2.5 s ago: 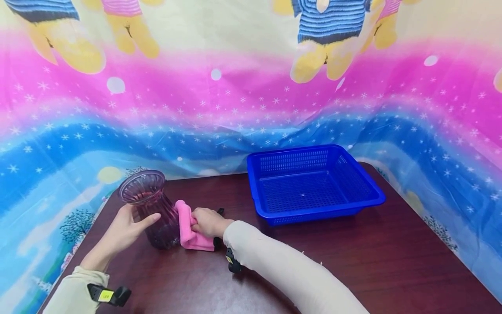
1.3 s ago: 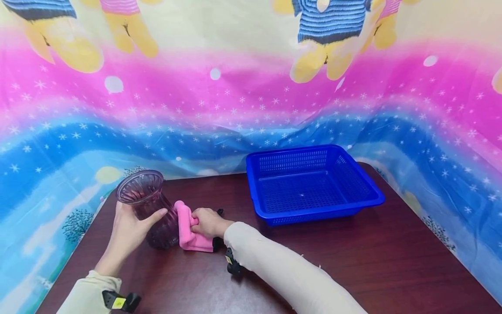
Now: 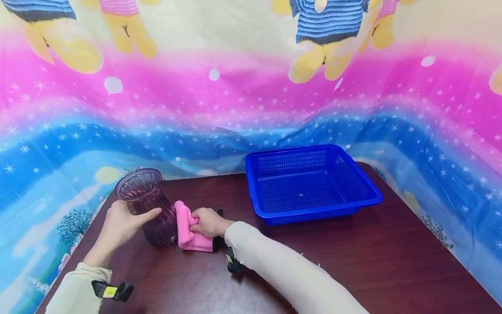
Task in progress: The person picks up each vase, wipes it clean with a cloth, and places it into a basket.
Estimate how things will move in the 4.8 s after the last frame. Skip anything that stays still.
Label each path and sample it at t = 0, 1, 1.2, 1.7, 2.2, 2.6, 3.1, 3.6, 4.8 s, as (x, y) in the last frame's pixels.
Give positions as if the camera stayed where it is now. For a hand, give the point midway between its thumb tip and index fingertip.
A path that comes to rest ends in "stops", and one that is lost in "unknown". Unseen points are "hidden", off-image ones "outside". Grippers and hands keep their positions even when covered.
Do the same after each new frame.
pink cloth: (187, 230) (186, 230) (186, 229) (185, 228) (182, 224) (180, 221) (177, 216) (174, 212) (169, 207)
right hand: (196, 227) (191, 227) (191, 227) (189, 225) (187, 221) (184, 217) (182, 214) (179, 210) (177, 203)

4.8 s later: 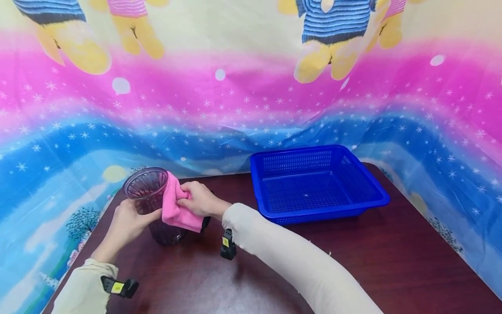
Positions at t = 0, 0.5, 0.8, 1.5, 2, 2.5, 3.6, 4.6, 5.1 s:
pink cloth: (175, 206) (176, 207) (177, 209) (181, 215) (186, 222) (189, 227) (189, 226) (183, 217) (180, 214)
right hand: (182, 202) (184, 203) (185, 204) (191, 210) (196, 217) (199, 222) (198, 221) (190, 212) (188, 210)

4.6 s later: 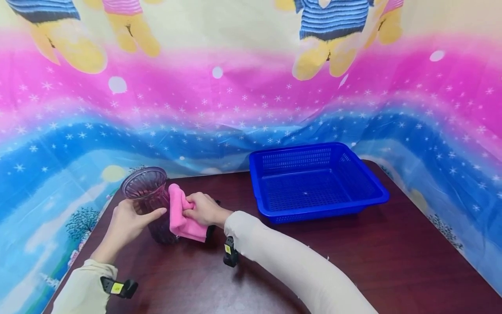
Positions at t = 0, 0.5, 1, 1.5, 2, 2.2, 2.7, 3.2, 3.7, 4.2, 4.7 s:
pink cloth: (181, 216) (178, 213) (175, 209) (173, 207) (174, 208) (175, 208) (176, 210) (177, 213) (180, 217) (184, 222) (188, 226)
right hand: (189, 212) (186, 210) (184, 207) (181, 204) (182, 204) (183, 204) (183, 205) (186, 208) (190, 212) (194, 216) (197, 220)

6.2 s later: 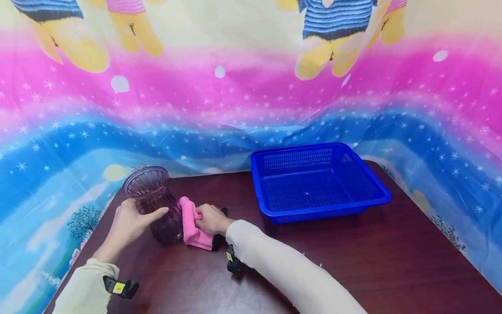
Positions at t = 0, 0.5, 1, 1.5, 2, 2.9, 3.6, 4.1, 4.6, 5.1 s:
pink cloth: (191, 228) (190, 222) (184, 214) (179, 208) (177, 205) (178, 207) (182, 212) (185, 217) (188, 222) (191, 225)
right hand: (202, 221) (200, 215) (193, 208) (186, 200) (183, 198) (185, 200) (190, 206) (193, 212) (196, 216) (199, 219)

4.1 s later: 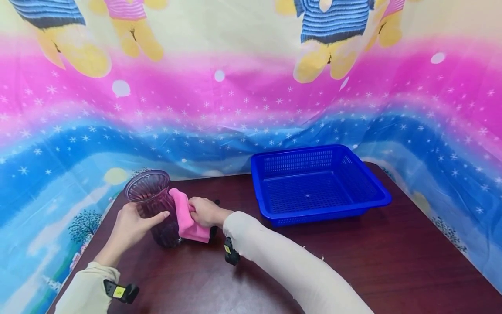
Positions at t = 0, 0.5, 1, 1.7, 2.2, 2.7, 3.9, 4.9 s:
pink cloth: (185, 220) (188, 224) (191, 227) (192, 229) (191, 229) (188, 227) (178, 217) (175, 215)
right hand: (193, 214) (197, 219) (199, 222) (200, 223) (200, 222) (198, 220) (185, 213) (184, 208)

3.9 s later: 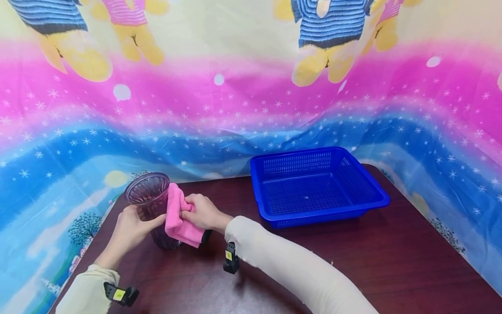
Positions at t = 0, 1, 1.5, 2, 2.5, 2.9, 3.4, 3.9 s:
pink cloth: (178, 219) (175, 217) (177, 217) (181, 222) (186, 227) (190, 232) stops
right hand: (185, 215) (184, 210) (186, 211) (191, 215) (196, 221) (200, 224) stops

